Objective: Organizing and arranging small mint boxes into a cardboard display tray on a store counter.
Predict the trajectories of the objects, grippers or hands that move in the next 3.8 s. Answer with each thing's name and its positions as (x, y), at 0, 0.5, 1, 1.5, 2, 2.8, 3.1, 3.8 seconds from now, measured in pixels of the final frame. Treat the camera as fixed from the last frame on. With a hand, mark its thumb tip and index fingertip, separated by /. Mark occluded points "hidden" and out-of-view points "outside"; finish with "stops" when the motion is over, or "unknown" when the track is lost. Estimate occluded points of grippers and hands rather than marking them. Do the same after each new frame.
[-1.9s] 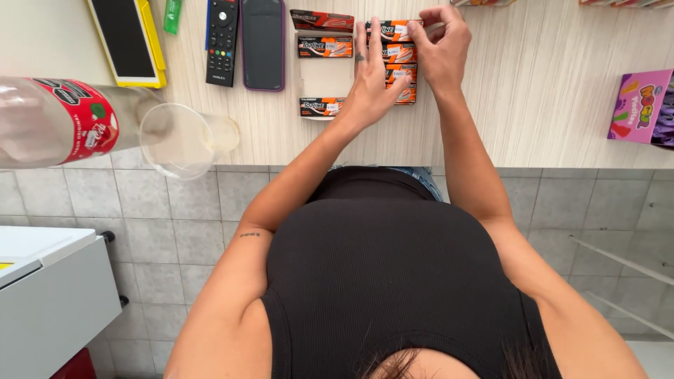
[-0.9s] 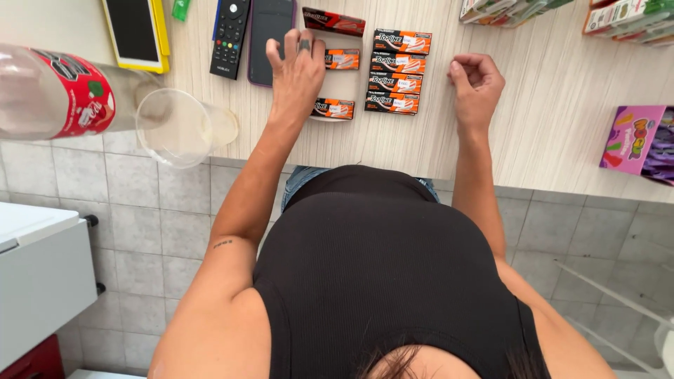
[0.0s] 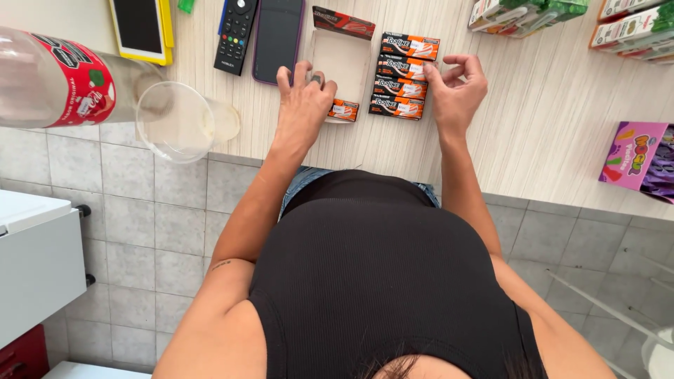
cardboard mint display tray: (339, 67) (339, 67) (339, 67) (335, 81) (331, 82) (328, 81) (325, 81) (323, 76)
orange and black mint pack: (335, 109) (362, 89) (412, 90) (330, 110) stops
orange and black mint pack: (404, 67) (404, 67) (404, 67) (404, 67) (406, 65) (388, 65) (332, 82) (333, 86)
left hand: (308, 105)/(321, 96) (347, 85)/(345, 86) (363, 86)/(368, 80) (340, 127)/(316, 91) (333, 117)/(328, 109) (331, 117)/(325, 109) (331, 115)/(326, 109) (329, 112)/(328, 93)
right hand: (427, 62)/(443, 62) (425, 81)/(435, 73) (428, 94)/(437, 84) (346, 106)/(350, 107) (410, 67)/(419, 49) (391, 72)/(400, 69) (337, 81)/(341, 80) (406, 48)/(418, 35)

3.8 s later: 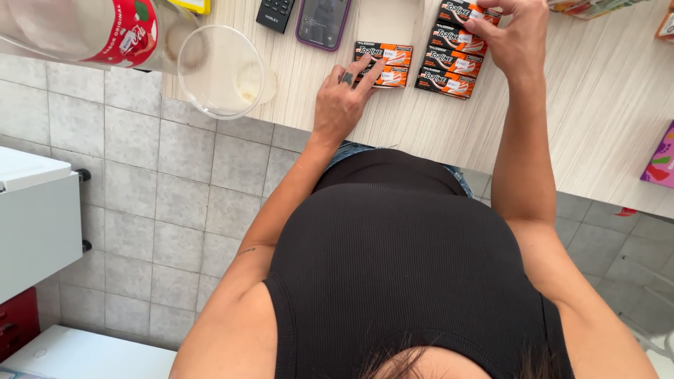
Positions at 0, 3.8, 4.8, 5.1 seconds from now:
orange and black mint pack: (468, 15) (388, 28) stops
left hand: (374, 83)/(379, 60) (373, 86)/(368, 77) (378, 86)/(376, 61) (378, 81)/(381, 59)

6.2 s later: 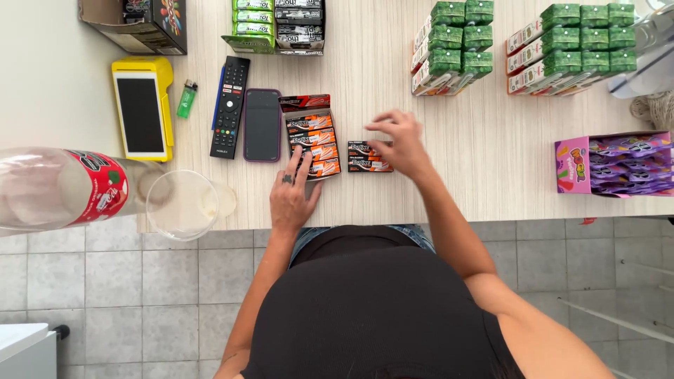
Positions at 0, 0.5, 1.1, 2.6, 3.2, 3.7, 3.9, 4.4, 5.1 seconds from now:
cardboard mint display tray: (312, 140) (312, 140) (313, 136) (307, 142) (305, 141) (311, 124) (313, 119) (313, 120) (306, 118)
orange and black mint pack: (369, 149) (368, 136) (312, 118) (326, 108) stops
orange and black mint pack: hidden hidden hidden (353, 152) (313, 166) (317, 153) stops
orange and black mint pack: hidden hidden hidden hidden hidden (378, 142) (371, 125) (317, 119) (315, 119)
left hand: (321, 181)/(311, 156) (325, 180)/(309, 145) (326, 176)/(305, 145) (306, 179)/(286, 158) (302, 179)/(300, 171) (301, 161)/(301, 160) (297, 155)/(302, 157) (304, 156)/(303, 153) (290, 139)/(282, 118)
right hand: (368, 142)/(366, 132) (375, 137)/(376, 129) (319, 114)/(313, 114) (354, 155)/(357, 149) (332, 152)/(328, 146) (386, 152)/(394, 147) (382, 134)/(381, 125) (332, 130)/(326, 113) (322, 147)/(355, 108)

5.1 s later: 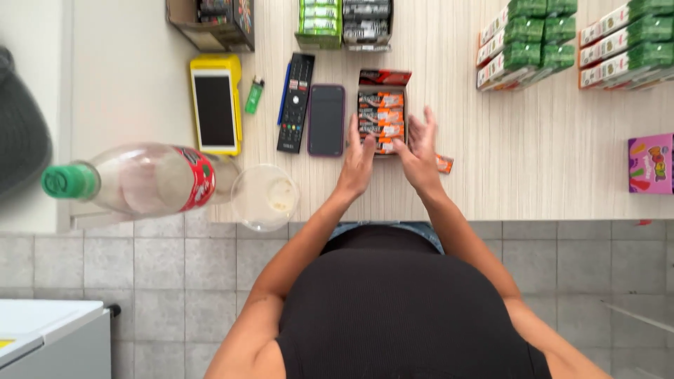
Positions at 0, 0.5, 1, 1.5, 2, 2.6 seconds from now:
orange and black mint pack: (440, 163) (434, 147) (396, 94) (378, 101) (381, 102) hidden
left hand: (371, 137)/(355, 115) (394, 169)/(383, 129) (391, 168)/(390, 136) (389, 168)/(387, 137) (381, 142)/(354, 111) (377, 152)/(355, 108)
right hand: (394, 144)/(429, 107) (420, 156)/(440, 152) (400, 103)/(393, 95) (387, 107)/(377, 105) (413, 121)/(401, 110) (409, 124)/(411, 95)

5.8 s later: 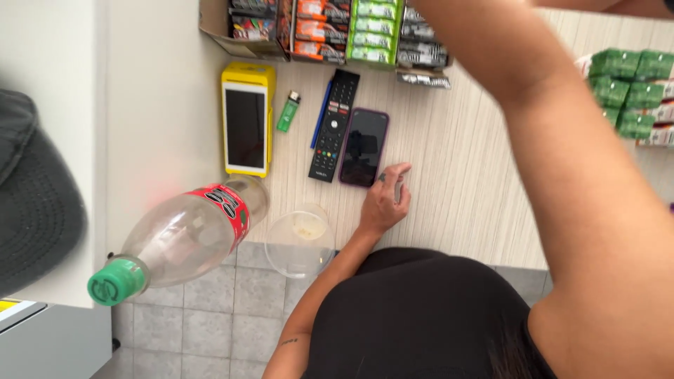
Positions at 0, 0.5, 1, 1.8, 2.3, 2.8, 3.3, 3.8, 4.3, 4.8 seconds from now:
black cardboard candy box: (247, 23) outside outside (470, 153) (463, 182) (471, 185) (484, 167) (431, 164) stops
black colorful candy packet: hidden hidden hidden hidden hidden hidden hidden hidden (424, 141) (514, 204)
left hand: (403, 187)/(412, 167) (405, 189)/(412, 173) (403, 187)/(411, 182) (406, 190)/(412, 190) (402, 186)/(412, 173) (404, 186)/(413, 171) (406, 181)/(410, 170) (424, 168)/(435, 170) (427, 156)/(433, 139) (490, 260)/(486, 224)

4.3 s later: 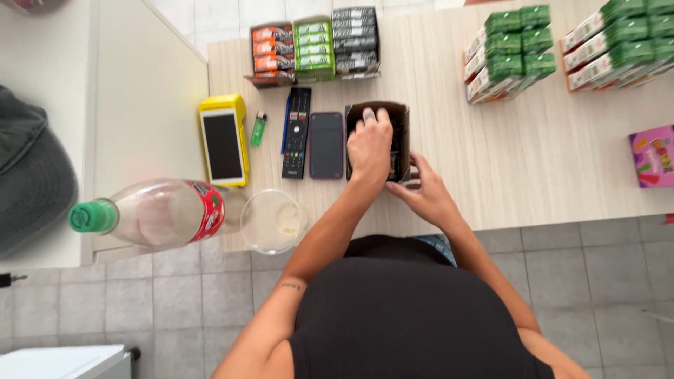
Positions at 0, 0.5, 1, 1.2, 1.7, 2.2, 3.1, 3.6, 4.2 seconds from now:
black colorful candy packet: (376, 128) (455, 149) (478, 151) (477, 130) (430, 124) stops
black colorful candy packet: hidden hidden hidden hidden (376, 158) (427, 144) (436, 156) stops
left hand: (377, 135)/(377, 118) (418, 175)/(396, 136) (370, 167)/(378, 120) (379, 155)/(380, 150) (369, 154)/(373, 158) (413, 148)/(406, 142) (398, 163)/(349, 129) (416, 176)/(401, 183) (390, 155)/(390, 133)
right hand: (385, 187)/(405, 155) (457, 159)/(483, 128) (484, 158)/(491, 156) (486, 138)/(490, 136) (437, 122)/(456, 107) (412, 152)/(426, 134) (449, 159)/(462, 146) (457, 163)/(465, 153) (437, 164)/(446, 150)

